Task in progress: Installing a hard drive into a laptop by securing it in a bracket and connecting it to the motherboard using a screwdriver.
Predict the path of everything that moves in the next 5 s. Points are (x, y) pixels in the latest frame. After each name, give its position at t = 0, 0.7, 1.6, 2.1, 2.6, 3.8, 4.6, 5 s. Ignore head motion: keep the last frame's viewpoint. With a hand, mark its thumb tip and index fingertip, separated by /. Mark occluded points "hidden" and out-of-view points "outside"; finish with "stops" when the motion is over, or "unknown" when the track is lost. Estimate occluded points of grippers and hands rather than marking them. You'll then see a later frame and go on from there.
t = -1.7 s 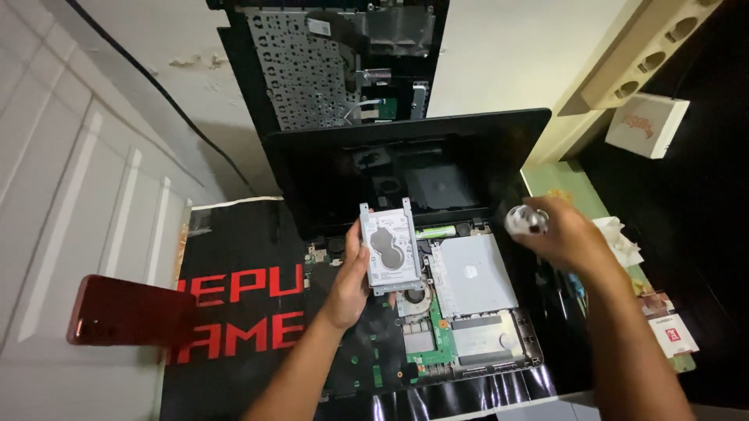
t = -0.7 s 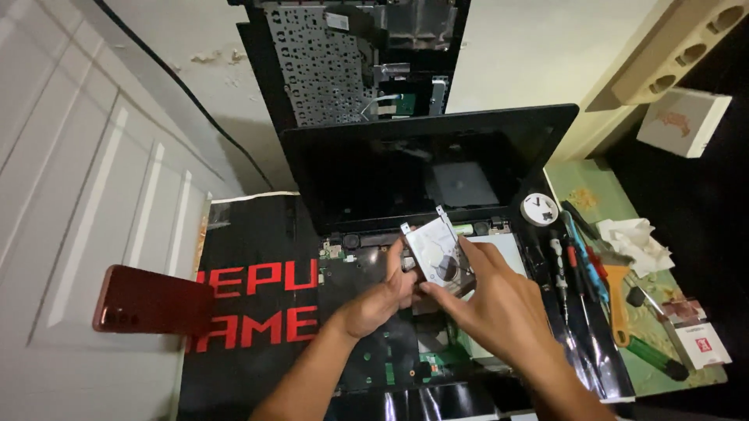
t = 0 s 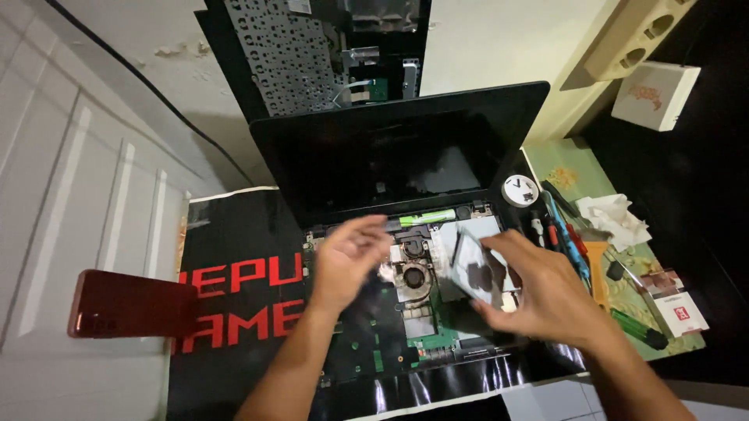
silver hard drive in bracket: (477, 269) (480, 322) stops
left hand: (390, 251)/(383, 217) (321, 217)/(349, 239) (327, 218)/(354, 241) (329, 220)/(354, 241) (331, 219)/(357, 242) (332, 221)/(357, 244) (317, 220)/(342, 242) (330, 221)/(353, 244)
right hand: (479, 308)/(478, 249) (496, 353)/(472, 290) (496, 350)/(472, 296) (496, 351)/(474, 298) (497, 351)/(471, 299) (538, 326)/(536, 310) (513, 317)/(519, 323) (512, 312)/(519, 320)

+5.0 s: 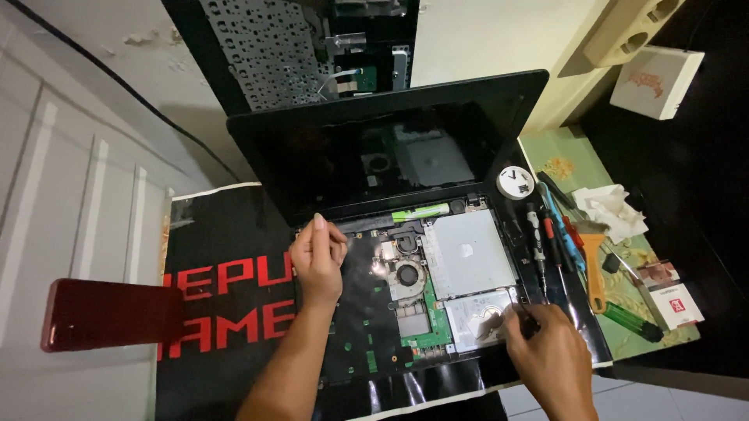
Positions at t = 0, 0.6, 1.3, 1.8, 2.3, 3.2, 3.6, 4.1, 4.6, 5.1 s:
white round cap holding screws: (515, 182) (515, 182) (515, 182) (515, 182) (518, 181) (469, 254) stops
small red screwdriver: hidden hidden hidden (594, 255) hidden hidden (502, 222) (521, 214) (481, 232) (481, 234)
left hand: (318, 221)/(344, 244) (329, 220)/(352, 245) (329, 224)/(350, 248) (342, 232)/(358, 254) (344, 229)/(364, 249) (351, 231)/(371, 254) (353, 232)/(371, 256) stops
right hand: (508, 310)/(515, 317) (505, 315)/(510, 317) (509, 308)/(517, 309) (575, 251)/(569, 258) (511, 202)/(520, 165) (482, 285)/(475, 234) (508, 235)/(498, 219) (503, 222)/(508, 218) (480, 245)/(468, 211) (479, 251)/(466, 218)

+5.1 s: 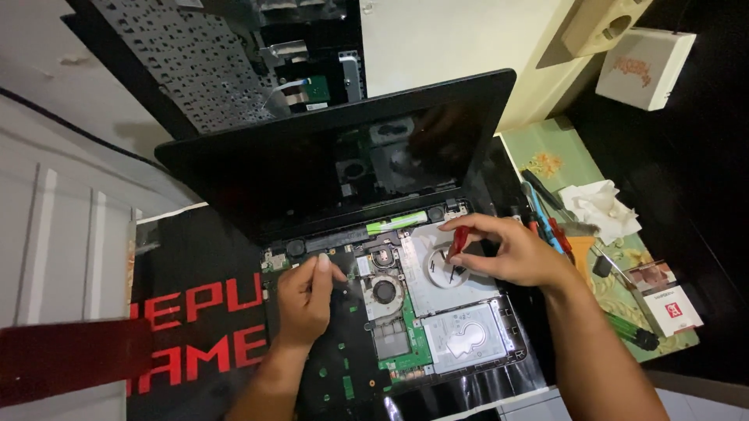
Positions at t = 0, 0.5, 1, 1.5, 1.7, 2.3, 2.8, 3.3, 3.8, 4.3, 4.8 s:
small red screwdriver: (456, 247) (483, 211) (461, 240) (462, 236) (481, 219) (517, 198) (482, 265) (470, 270) (482, 263) (483, 255) (479, 242)
left hand: (318, 259)/(343, 278) (319, 260)/(344, 281) (317, 260)/(344, 281) (319, 261)/(344, 281) (318, 261)/(345, 282) (321, 263)/(344, 285) (332, 265)/(348, 292) (392, 310)/(376, 322) (398, 320)/(379, 330) (403, 322)/(383, 333) (396, 314)/(379, 325)
right hand: (455, 265)/(440, 230) (476, 226)/(480, 175) (461, 259)/(446, 222) (460, 255)/(447, 213) (480, 229)/(470, 187) (507, 207)/(511, 170) (459, 283)/(453, 275) (457, 288)/(450, 281) (474, 278)/(464, 271) (461, 269)/(464, 262) (448, 262)/(460, 245)

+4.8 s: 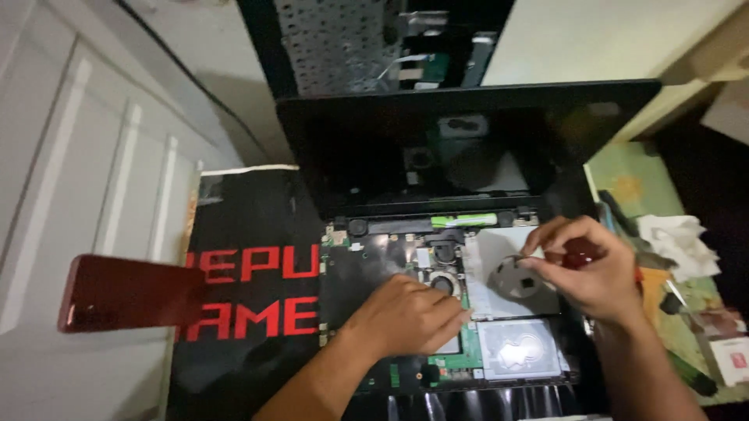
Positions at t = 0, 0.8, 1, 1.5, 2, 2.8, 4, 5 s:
small red screwdriver: (571, 255) (504, 297) (504, 303) (497, 304) (497, 305) (571, 251) (584, 224) (558, 242)
left hand: (466, 312)/(442, 320) (447, 268)/(449, 272) (447, 271)/(451, 277) (439, 267)/(445, 278) (447, 265)/(449, 273) (456, 294)/(435, 303) (451, 287)/(429, 301) (452, 286)/(426, 301)
right hand: (529, 269)/(548, 254) (457, 285)/(477, 275) (459, 285)/(478, 287) (456, 290)/(463, 278) (456, 280)/(454, 279) (542, 267)/(540, 255) (561, 222)/(560, 228) (534, 265)/(543, 259)

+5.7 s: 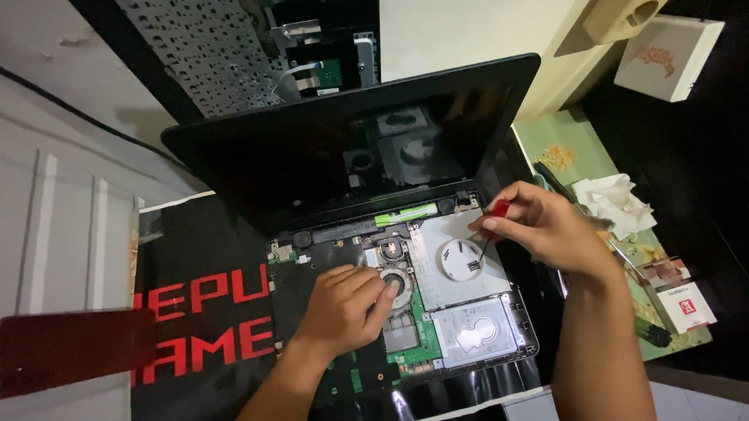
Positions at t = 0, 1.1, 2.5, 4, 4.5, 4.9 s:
small red screwdriver: (494, 219) (491, 218) (487, 213) (552, 206) (537, 203) (469, 227)
right hand: (490, 225)/(488, 216) (486, 225)/(486, 217) (479, 218)/(483, 212) (534, 217)/(547, 204) (520, 215)/(533, 201) (470, 231)/(464, 223)

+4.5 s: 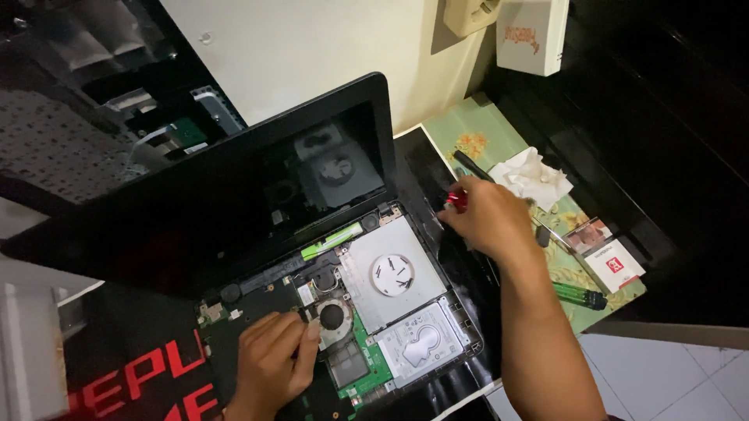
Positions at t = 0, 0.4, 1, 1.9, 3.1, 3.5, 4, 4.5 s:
white round cap holding screws: (391, 275) (391, 275) (392, 274) (361, 306) (361, 308) (359, 309) (382, 255) (480, 152)
small red screwdriver: (455, 201) (394, 242) (419, 257) (384, 300) (386, 301) (386, 300) (412, 247) (500, 163)
left hand: (316, 325)/(295, 355) (314, 324)/(296, 354) (318, 325)/(307, 345) (331, 341)/(342, 319) (328, 336)/(335, 317) (331, 342)/(340, 322) (314, 328)/(313, 302) (288, 324)/(284, 299)
right hand: (441, 217)/(453, 199) (396, 245)/(389, 239) (416, 294)/(384, 252) (381, 327)/(344, 286) (378, 335)/(339, 288) (376, 339)/(337, 289) (399, 288)/(371, 232) (467, 176)/(497, 138)

